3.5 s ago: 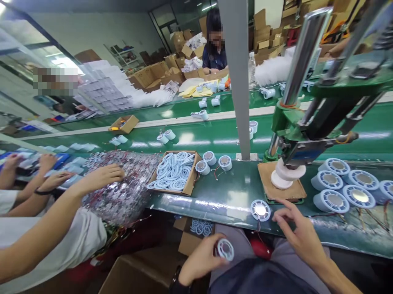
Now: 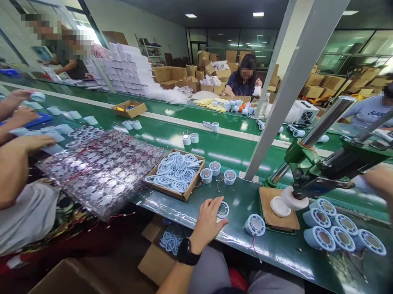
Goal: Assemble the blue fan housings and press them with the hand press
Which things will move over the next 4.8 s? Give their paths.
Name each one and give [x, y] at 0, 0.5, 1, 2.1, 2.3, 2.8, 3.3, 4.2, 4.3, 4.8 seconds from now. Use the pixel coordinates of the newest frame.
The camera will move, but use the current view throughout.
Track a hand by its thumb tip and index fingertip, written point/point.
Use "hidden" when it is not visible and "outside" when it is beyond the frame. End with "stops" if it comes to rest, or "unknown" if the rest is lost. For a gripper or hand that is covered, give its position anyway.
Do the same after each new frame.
blue spoked ring cover: [222, 210] [217, 207] [198, 225] [272, 278] [273, 282] [268, 269] [254, 235] [229, 222] [227, 223] [234, 224]
blue fan housing: [255, 225] [255, 225] [255, 225] [255, 225] [255, 225] [255, 227] [254, 237] [258, 237] stops
blue fan housing: hidden [269, 239] [234, 200] [238, 190] stops
blue fan housing: hidden [258, 212] [214, 188] stops
left hand: [223, 217]/[224, 198] [218, 211]/[216, 198] [199, 230]/[195, 212] outside/[263, 245] outside/[262, 246] outside/[248, 229] [258, 244]/[248, 217] [226, 232]/[232, 209] [228, 229]/[227, 205] [231, 220]/[233, 218]

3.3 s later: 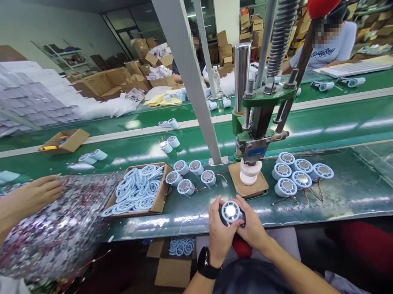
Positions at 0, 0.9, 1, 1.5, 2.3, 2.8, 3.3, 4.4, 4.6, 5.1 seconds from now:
blue spoked ring cover: [231, 212] [205, 211] [204, 212] [213, 210] [211, 210] [232, 213] [232, 213] hidden hidden hidden
blue fan housing: [232, 213] [235, 212] [236, 213] [235, 213] [235, 214] [233, 215] [232, 215] [250, 177] [250, 179] [254, 179]
press lever with red knob: [305, 54] [305, 54] [305, 54] [305, 54] [305, 54] [305, 54] [305, 54] [310, 186] [350, 109] [303, 67]
left hand: [237, 217]/[221, 199] [207, 221]/[205, 198] [209, 217]/[199, 198] [209, 208]/[212, 205] [215, 214]/[207, 200] [231, 223]/[228, 194] [235, 220]/[229, 202] [256, 182]/[247, 161] [254, 181]/[248, 165] [201, 145]/[201, 135]
right hand: [237, 221]/[234, 196] [238, 220]/[236, 195] [239, 220]/[237, 196] [237, 220]/[235, 196] [238, 222]/[236, 197] [238, 224]/[236, 196] [244, 220]/[232, 199] [335, 244]/[363, 273] outside [250, 170]/[255, 157]

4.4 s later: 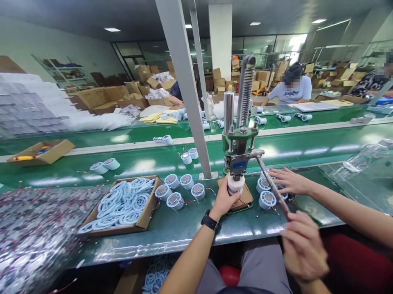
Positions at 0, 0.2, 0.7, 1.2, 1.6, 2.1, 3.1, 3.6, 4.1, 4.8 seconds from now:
blue spoked ring cover: hidden hidden hidden [261, 175] [292, 171] stops
blue fan housing: [235, 188] [234, 189] [236, 186] [262, 176] [292, 174] stops
blue fan housing: [198, 191] [198, 191] [198, 191] [198, 191] [198, 191] [190, 204] [223, 224] [230, 218] [232, 215] [232, 215]
blue fan housing: [186, 158] [186, 158] [186, 158] [191, 171] [195, 179] [207, 194] stops
blue spoked ring cover: hidden hidden hidden hidden hidden hidden [197, 228] [198, 223] [219, 235] [218, 238]
press lever with red knob: [274, 188] [288, 136] [261, 106] stops
left hand: [240, 193]/[233, 174] [239, 192]/[234, 177] [193, 159]/[193, 151] [203, 149]/[201, 145] [192, 185]/[197, 173] [165, 190]/[167, 182] [184, 238]/[196, 228] [201, 231]/[192, 210] [212, 254]/[200, 215] [221, 260]/[214, 226]
right hand: [289, 227]/[292, 230] [298, 123]/[289, 107] [234, 180]/[238, 168] [259, 174]/[259, 170] [264, 187]/[264, 179] [195, 207]/[187, 200] [220, 234]/[223, 235] [235, 226]/[228, 216] [225, 228]/[216, 214] [224, 230]/[213, 222]

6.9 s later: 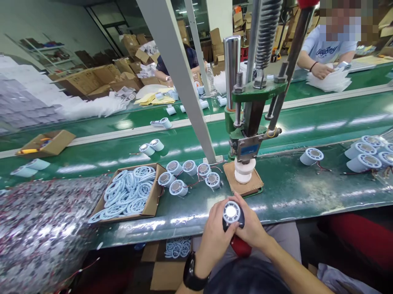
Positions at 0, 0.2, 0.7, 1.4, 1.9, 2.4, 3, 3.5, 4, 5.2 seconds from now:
blue fan housing: [232, 213] [232, 213] [232, 211] [245, 177] [244, 170] [245, 178] [248, 175] [285, 160] hidden hidden
blue fan housing: [213, 180] [213, 180] [213, 180] [213, 180] [213, 180] [212, 182] [214, 184] [214, 184] [212, 182] [217, 198]
blue fan housing: [147, 149] [147, 149] [147, 149] [147, 149] [147, 149] [147, 149] [147, 149] [170, 147] hidden [177, 178]
blue fan housing: [157, 145] [157, 145] [157, 145] [157, 145] [157, 145] [157, 145] [157, 145] [175, 139] [198, 203] [191, 182]
blue spoked ring cover: [232, 212] [231, 211] [232, 211] hidden hidden hidden hidden [287, 158] hidden hidden
press lever with red knob: [295, 49] [295, 49] [295, 49] [288, 74] [345, 141] [303, 75] [296, 50] stops
left hand: [231, 221]/[231, 201] [232, 219]/[230, 201] [234, 218]/[226, 202] [245, 177]/[241, 163] [250, 179]/[236, 157] [231, 180]/[232, 165] [192, 161]/[195, 148] [181, 142]/[179, 136] [199, 205]/[203, 191] [155, 208]/[164, 204]
right hand: [235, 224]/[231, 193] [236, 222]/[232, 192] [235, 218]/[229, 196] outside outside/[354, 123] [346, 18]/outside [244, 169]/[264, 155] [285, 164]/[282, 155] [213, 193]/[203, 185] [216, 206]/[211, 198]

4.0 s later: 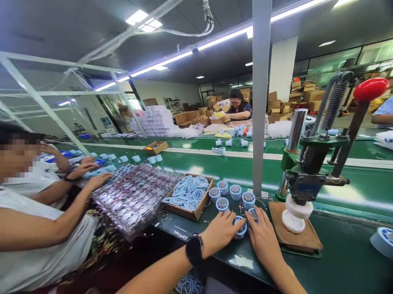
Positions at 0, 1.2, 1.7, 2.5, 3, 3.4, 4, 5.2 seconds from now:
blue fan housing: [253, 216] [260, 231] stops
blue fan housing: [239, 226] [235, 205] stops
blue spoked ring cover: hidden [212, 218] [263, 262] [258, 265] [254, 265] [253, 265] [253, 269] [251, 265]
left hand: [236, 232]/[244, 219] [209, 210]/[212, 213] [262, 275]/[255, 240] [260, 291]/[246, 246] [260, 289]/[245, 248] [258, 288]/[244, 249] outside/[245, 252] [251, 274]/[242, 248]
right hand: [253, 227]/[245, 213] [259, 239]/[254, 226] [263, 261]/[259, 238] [271, 261]/[262, 252] [269, 260]/[262, 251] [270, 258]/[263, 246] [269, 265]/[256, 248] [261, 267]/[253, 252]

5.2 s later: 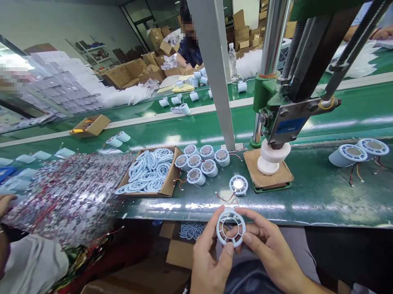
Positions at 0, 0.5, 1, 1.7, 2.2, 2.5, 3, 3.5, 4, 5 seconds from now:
blue fan housing: [238, 185] [238, 185] [238, 185] [247, 202] [253, 206] [253, 207] [250, 206] [248, 204] [252, 225] [250, 235]
blue spoked ring cover: [230, 228] [231, 235] [175, 233] hidden hidden hidden hidden hidden hidden hidden
blue spoked ring cover: hidden hidden hidden [131, 165] [226, 199] [226, 194] [249, 204] [248, 202] [253, 223] [251, 235]
left hand: [230, 239]/[221, 209] [240, 253]/[225, 220] [177, 225]/[176, 223] [138, 163]/[136, 160] [224, 208]/[227, 196] [228, 206]/[225, 180] [249, 215]/[243, 189] [248, 211]/[237, 183] [262, 251]/[224, 200] [257, 262]/[218, 211]
right hand: [240, 232]/[232, 213] [238, 238]/[231, 218] [239, 193]/[239, 178] [241, 208]/[236, 202] [248, 211]/[240, 206] [250, 212]/[241, 207] [255, 212]/[250, 188] [253, 212]/[251, 182] [246, 238]/[268, 191] [246, 253]/[269, 199]

